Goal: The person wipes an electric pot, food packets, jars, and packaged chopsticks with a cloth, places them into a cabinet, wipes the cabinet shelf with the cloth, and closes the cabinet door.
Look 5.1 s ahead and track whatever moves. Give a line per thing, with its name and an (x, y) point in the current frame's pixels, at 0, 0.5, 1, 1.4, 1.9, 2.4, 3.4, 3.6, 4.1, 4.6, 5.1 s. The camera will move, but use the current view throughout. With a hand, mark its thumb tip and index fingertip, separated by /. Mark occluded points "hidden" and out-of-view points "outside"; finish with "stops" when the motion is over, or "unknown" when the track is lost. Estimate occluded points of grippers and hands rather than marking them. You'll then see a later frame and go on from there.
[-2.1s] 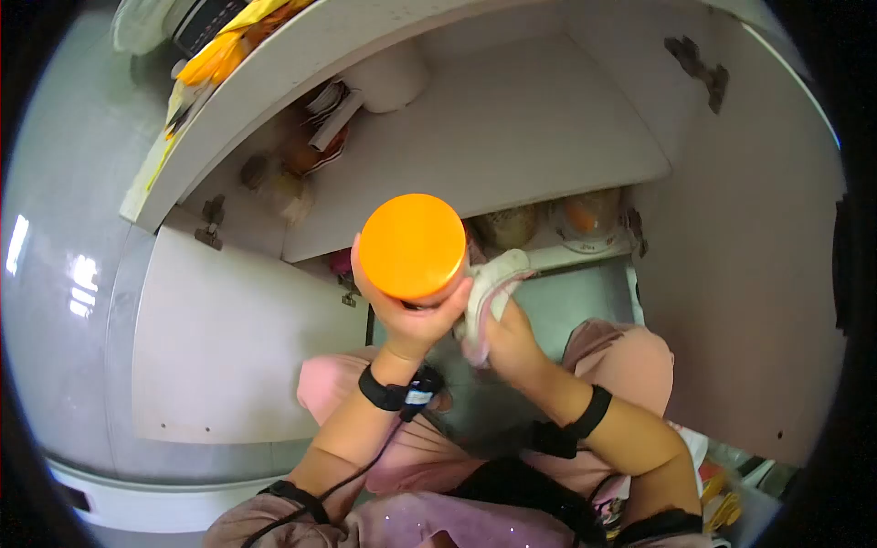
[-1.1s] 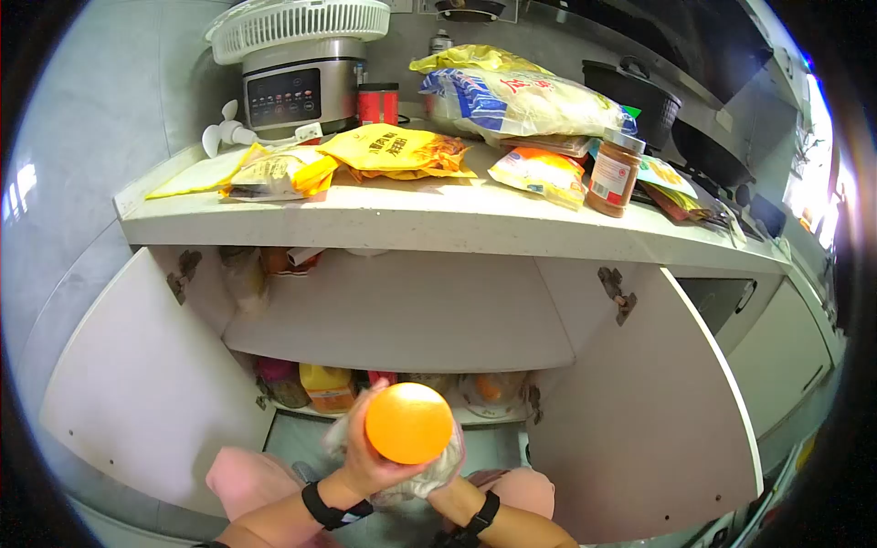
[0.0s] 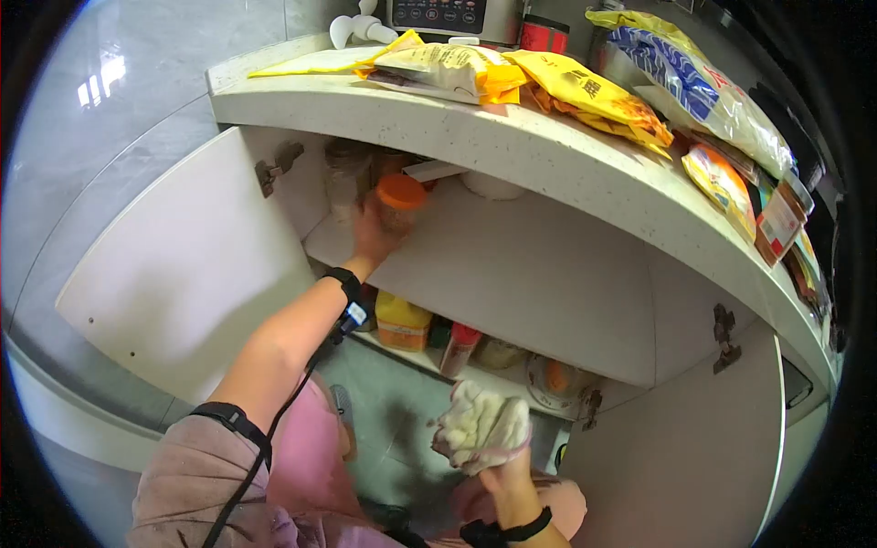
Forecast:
white cloth with pink edge: (482, 427) (507, 438) (539, 445) (566, 397) (555, 412) (548, 418) (539, 465) (516, 439) (508, 435) (520, 434) (526, 428)
red can with black lid: (544, 36) (544, 36) (544, 36) (544, 36) (546, 50) (555, 51) (502, 431) (475, 414) (502, 411) (487, 408) (483, 459)
left hand: (405, 223)/(372, 188) (363, 183)/(359, 179) outside (546, 28)/(551, 19) (566, 41)/(562, 9) (580, 41)/(563, 1) (496, 472)/(536, 356) (476, 443)/(518, 397) (486, 448)/(525, 403) (482, 422)/(505, 380) (471, 433)/(492, 439)
right hand: (526, 405)/(485, 394) (540, 407)/(501, 404) (581, 417)/(542, 416) (585, 389)/(565, 388) (585, 394)/(559, 390) (566, 400)/(549, 395) (541, 438)/(540, 379) (484, 433)/(514, 383) (483, 439)/(526, 398) (479, 425)/(519, 386) (555, 443)/(528, 406)

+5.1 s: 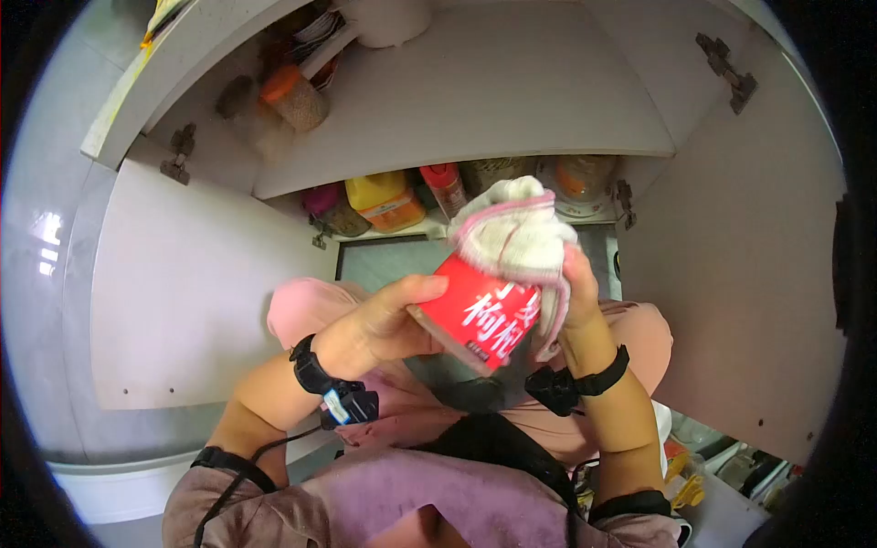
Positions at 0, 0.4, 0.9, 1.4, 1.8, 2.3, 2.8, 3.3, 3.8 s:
white cloth with pink edge: (517, 242) (518, 221) (488, 330) (460, 291) (476, 281) (498, 278) hidden hidden hidden
red can with black lid: (482, 304) (479, 261) (485, 270) (357, 99) (361, 62) (360, 55) stops
left hand: (433, 277)/(488, 275) (500, 297)/(455, 218) (482, 308)/(443, 233) (383, 112)/(331, 99) (379, 57)/(346, 52) (397, 113)/(386, 101) (464, 257)/(483, 231) (440, 292)/(457, 265) (455, 296)/(474, 266)
right hand: (561, 248)/(510, 215) (517, 236)/(523, 207) (502, 238)/(475, 233) (464, 260)/(449, 269) (477, 271)/(465, 278) (502, 269)/(483, 262) unknown

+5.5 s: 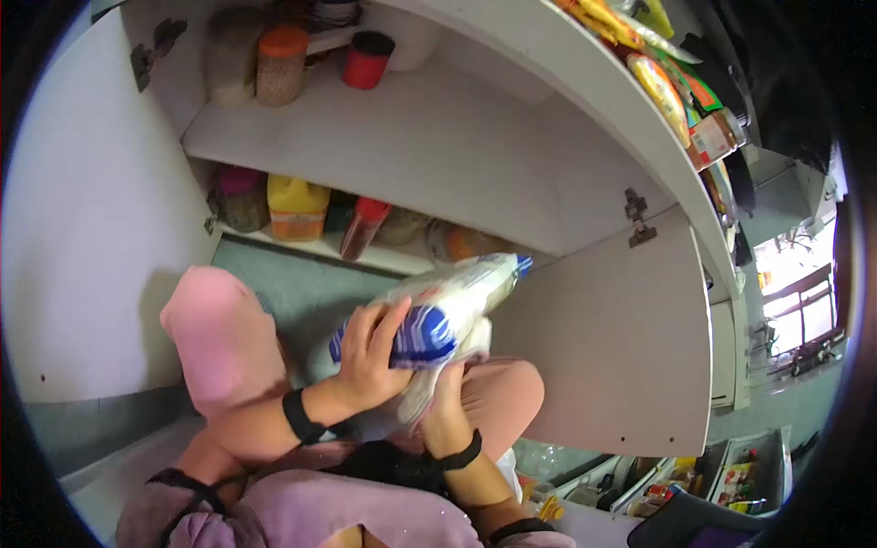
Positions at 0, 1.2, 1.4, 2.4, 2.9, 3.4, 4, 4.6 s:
white cloth with pink edge: (445, 370) (548, 197) (544, 185) hidden hidden hidden hidden (485, 246)
blue and white noodle bag: (436, 310) (556, 132) (552, 121) hidden hidden hidden hidden (575, 156)
left hand: (417, 350)/(405, 298) (364, 258)/(358, 218) (367, 251)/(359, 217) (407, 272)/(401, 237) (412, 277)/(407, 240) (410, 276)/(407, 239) (413, 274)/(411, 240) (724, 33)/(732, 23)
right hand: (467, 325)/(444, 306) (566, 151)/(578, 145) (542, 152)/(552, 147) unknown

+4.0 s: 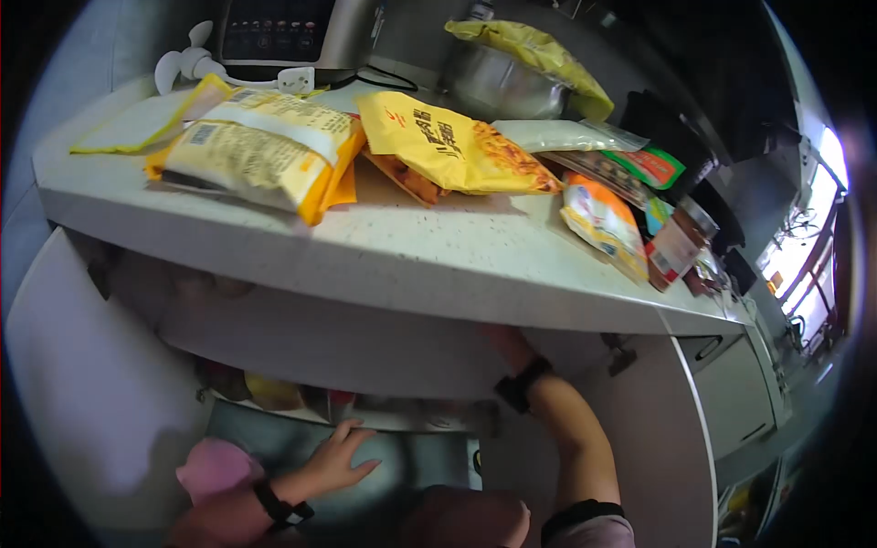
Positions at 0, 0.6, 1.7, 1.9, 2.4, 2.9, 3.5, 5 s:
white cloth with pink edge: hidden (429, 441) (432, 454) (449, 465) outside outside (389, 529) (486, 516)
yellow bag of dried shrimp: (537, 58) (537, 58) outside outside (481, 472) (409, 527) (379, 520) (360, 486)
left hand: (378, 460)/(372, 428) (656, 168)/(669, 127) outside unknown
right hand: (482, 309)/(477, 297) (454, 418)/(434, 408) (448, 435)/(434, 422) (482, 439)/(454, 426) (548, 537)/(550, 486) outside (372, 541)/(334, 534) (447, 542)/(469, 508)

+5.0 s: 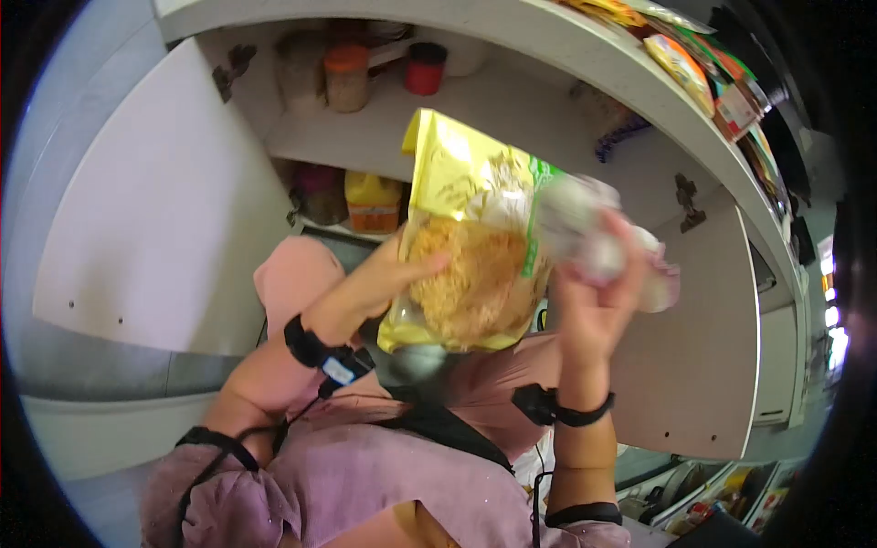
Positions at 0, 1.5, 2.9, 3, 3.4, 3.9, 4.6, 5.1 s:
white cloth with pink edge: (596, 236) (522, 229) hidden hidden (553, 172) stops
yellow bag of dried shrimp: (470, 236) (433, 214) (486, 134) (492, 134) (573, 102) hidden hidden hidden
left hand: (450, 258)/(456, 218) (381, 194)/(388, 179) (417, 160)/(429, 156) (431, 161)/(443, 157) (467, 189)/(473, 187) (468, 213)/(474, 202) (474, 225)/(481, 212) (477, 228)/(482, 215)
right hand: (560, 261)/(584, 217) (523, 241)/(530, 229) (586, 161)/(591, 147) (594, 171)/(581, 159) (577, 123)/(590, 117) (573, 125)/(595, 118) (582, 135)/(603, 125) (678, 45)/(675, 44)

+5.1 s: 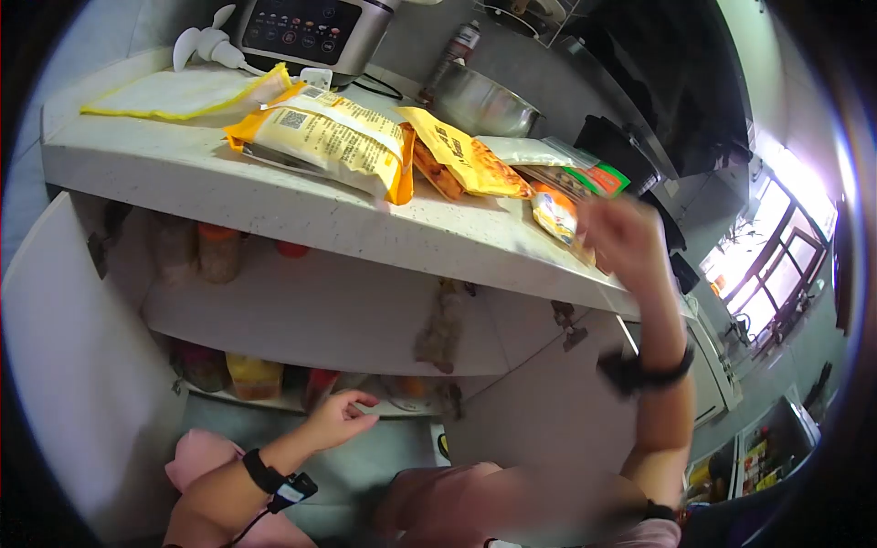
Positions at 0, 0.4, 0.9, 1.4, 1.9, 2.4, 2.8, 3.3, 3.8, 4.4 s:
white cloth with pink edge: (441, 333) (441, 333) (441, 333) (441, 333) (441, 333) (441, 336) (441, 339) (484, 328) (325, 474) (312, 475)
pack of chopsticks: (532, 152) (532, 152) (516, 130) (621, 125) (606, 321) (321, 448) (298, 435) (332, 461) (358, 481) (333, 493)
left hand: (376, 416)/(376, 398) (370, 410)/(372, 392) (370, 411)/(372, 393) (382, 411)/(383, 394) (295, 384)/(375, 374) (213, 465)/(226, 444) (199, 458)/(216, 436) (292, 487)/(294, 451) (347, 510)/(354, 480) (342, 501)/(355, 479)
right hand: (574, 230)/(569, 224) (564, 182)/(577, 160) (563, 139)/(564, 123) (680, 89)/(678, 78) (739, 422)/(759, 403) (468, 368)/(480, 338) (431, 319)/(439, 298) (515, 327)/(504, 317) (338, 481)/(325, 461) (328, 482)/(319, 461)

